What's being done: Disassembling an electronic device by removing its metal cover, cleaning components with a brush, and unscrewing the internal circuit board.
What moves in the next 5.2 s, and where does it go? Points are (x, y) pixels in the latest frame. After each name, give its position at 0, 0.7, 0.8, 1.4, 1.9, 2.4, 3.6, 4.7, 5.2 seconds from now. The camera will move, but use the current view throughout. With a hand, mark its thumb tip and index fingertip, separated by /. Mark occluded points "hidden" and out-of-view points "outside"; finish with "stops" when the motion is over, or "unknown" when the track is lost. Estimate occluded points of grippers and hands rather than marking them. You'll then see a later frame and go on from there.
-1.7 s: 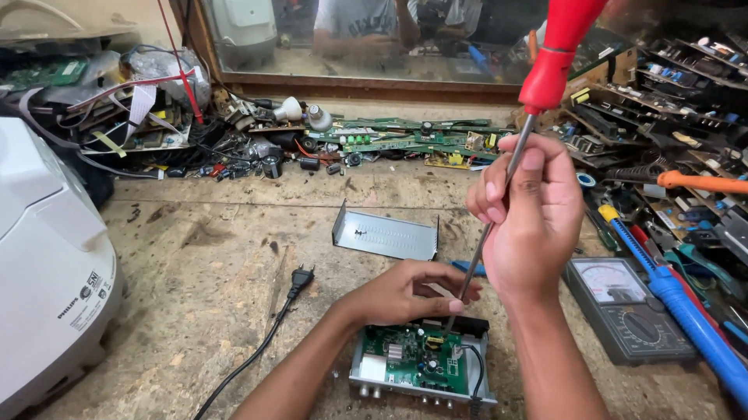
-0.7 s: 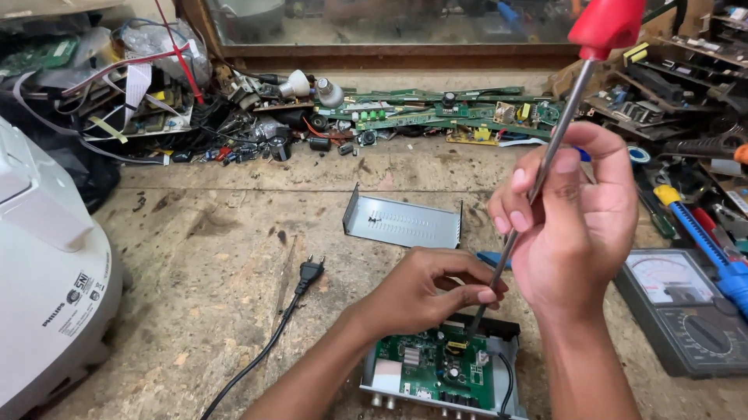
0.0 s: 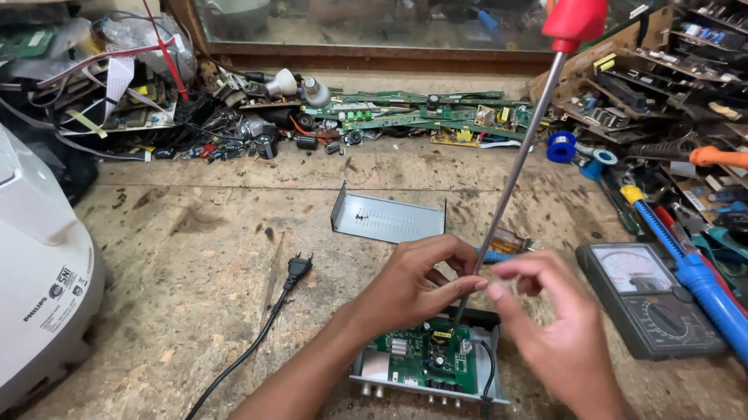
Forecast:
long red-handled screwdriver: (526, 146) (463, 110) (440, 96) (182, 66) (232, 58) (417, 88) (400, 95) (390, 99) (391, 111)
left hand: (481, 288)/(478, 276) (466, 264)/(460, 250) (447, 244)/(441, 230) (265, 161)/(260, 146) (282, 168)/(279, 153) (382, 198)/(387, 177) (407, 230)/(405, 222) (404, 226)/(403, 217) (404, 225)/(402, 217)
right hand: (494, 292)/(495, 272) (453, 320)/(455, 310) (455, 312)/(455, 305) (372, 227)/(368, 222) (377, 212)/(371, 202) (400, 91)/(449, 14) (427, 17)/outside (404, 23)/(403, 57) (395, 43)/(405, 74)

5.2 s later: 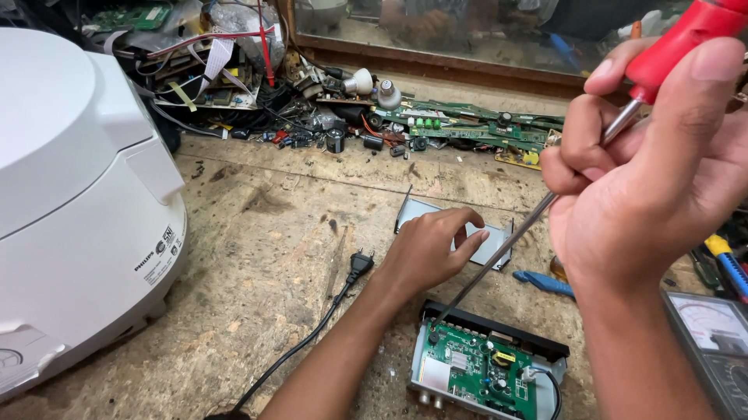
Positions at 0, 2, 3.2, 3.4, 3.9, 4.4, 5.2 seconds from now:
long red-handled screwdriver: (616, 126) hidden (536, 126) (535, 128) (534, 118) (509, 114) (515, 117)
left hand: (486, 238)/(482, 230) (475, 243)/(477, 234) (468, 269)/(486, 267) (465, 272)/(481, 274) (465, 269)/(488, 278) (461, 279)/(486, 287) (460, 272)/(495, 269)

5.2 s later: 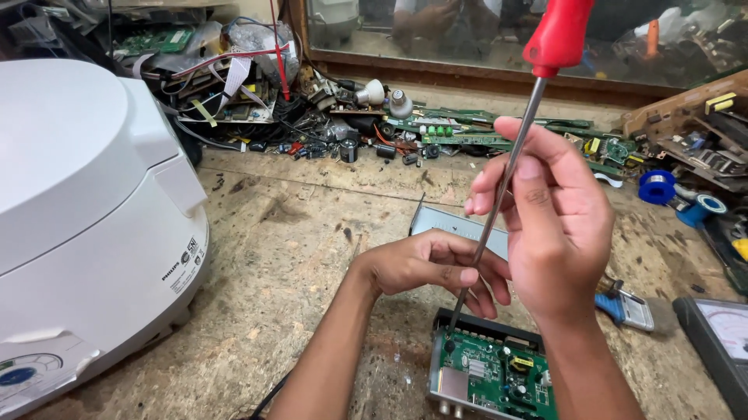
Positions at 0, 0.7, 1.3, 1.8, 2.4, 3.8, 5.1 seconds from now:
long red-handled screwdriver: (524, 128) (472, 127) (405, 113) (418, 111) (449, 127) (621, 287) (629, 285)
left hand: (473, 282)/(509, 279) (471, 227)/(489, 218) (444, 188)/(453, 178) (445, 186)/(455, 181) (485, 205)/(491, 200) (531, 268)/(522, 258) (487, 382)/(450, 313)
right hand: (524, 164)/(505, 126) (468, 318)/(460, 308) (502, 281)/(489, 273) (477, 237)/(465, 224) (501, 260)/(481, 245) outside/(670, 410) outside

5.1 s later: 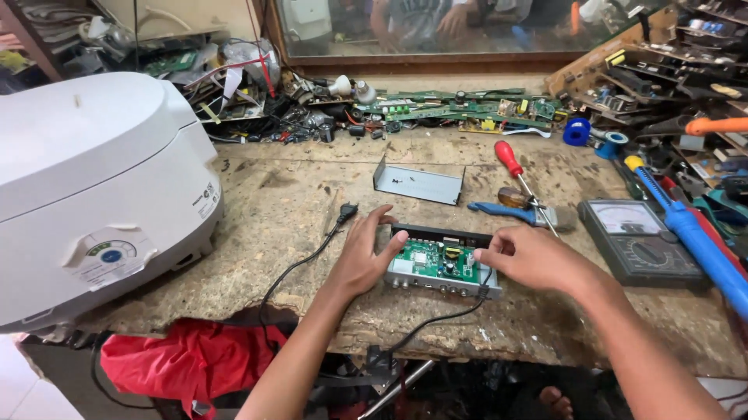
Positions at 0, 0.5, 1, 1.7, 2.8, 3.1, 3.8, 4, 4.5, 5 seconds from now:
open set-top box with green circuit board: (442, 260) (440, 256) (451, 240) (438, 254) (432, 265) (433, 268) (425, 267) (427, 269) (434, 269) (434, 269)
left hand: (405, 235)/(390, 210) (415, 223)/(396, 212) (413, 260)/(403, 201) (406, 215)/(410, 208) (394, 215)/(391, 243) (395, 215)/(402, 235) (386, 213)/(386, 237) stops
right hand: (484, 257)/(494, 268) (485, 260)/(496, 274) (491, 228)/(492, 238) (473, 233)/(470, 235) (450, 252)/(449, 239) (449, 250)/(452, 243) (477, 238)/(475, 222) (475, 243)/(472, 237) (462, 254)/(459, 245) (458, 252)/(456, 245)

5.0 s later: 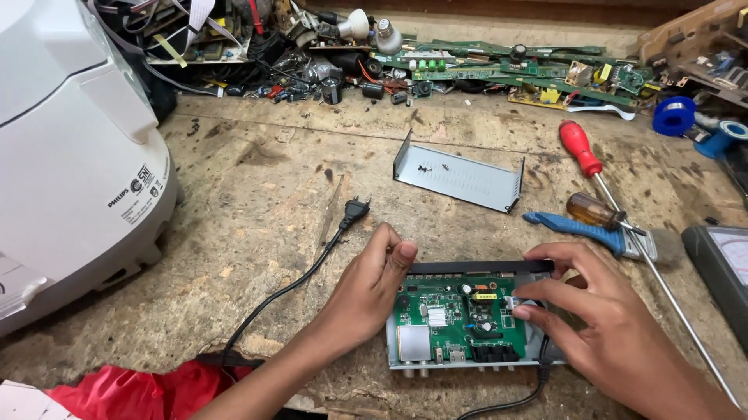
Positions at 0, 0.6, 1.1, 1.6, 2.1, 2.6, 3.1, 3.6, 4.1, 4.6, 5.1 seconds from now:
open set-top box with green circuit board: (470, 315) (468, 307) (466, 304) (473, 301) (480, 286) (480, 283) (480, 301) (497, 334) (497, 336) (486, 324) (483, 327)
left hand: (411, 245)/(404, 268) (450, 323)/(431, 298) (417, 371)/(413, 345) (419, 347)/(421, 334) (415, 338)/(430, 323) (427, 329)/(428, 318) (461, 348)/(446, 292) (469, 386)/(433, 359) (465, 350)/(427, 349) (440, 312)/(433, 313) (437, 306)/(425, 303)
right hand: (521, 314)/(516, 301) (508, 383)/(510, 341) (510, 368)/(513, 352) (501, 376)/(509, 341) (504, 344)/(508, 333) (506, 339)/(508, 330) (533, 349)/(532, 334) (557, 322)/(542, 306) (564, 369)/(548, 349) (522, 391)/(518, 358) (504, 405)/(501, 378)

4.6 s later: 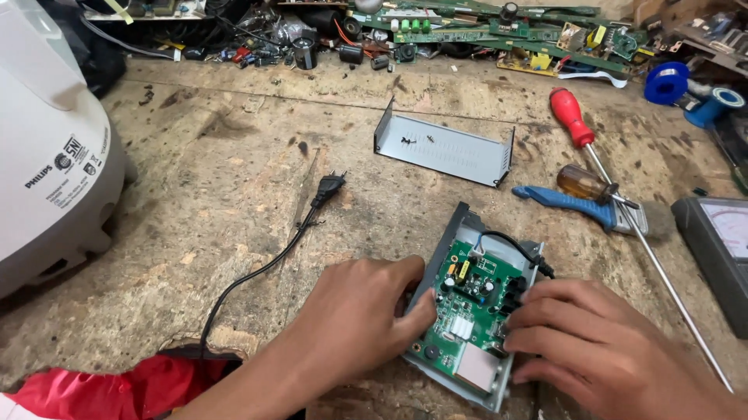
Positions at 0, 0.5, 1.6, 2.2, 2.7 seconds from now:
open set-top box with green circuit board: (473, 307) (470, 310) (471, 296) (501, 291) (505, 288)
left hand: (425, 295)/(416, 296) (421, 289)/(408, 285) (417, 262)/(400, 297) (451, 348)/(466, 293) (476, 351)/(468, 305)
right hand: (511, 377)/(507, 342) (492, 392)/(489, 364) (520, 376)/(504, 348) (599, 354)/(581, 302) (553, 354)/(530, 315)

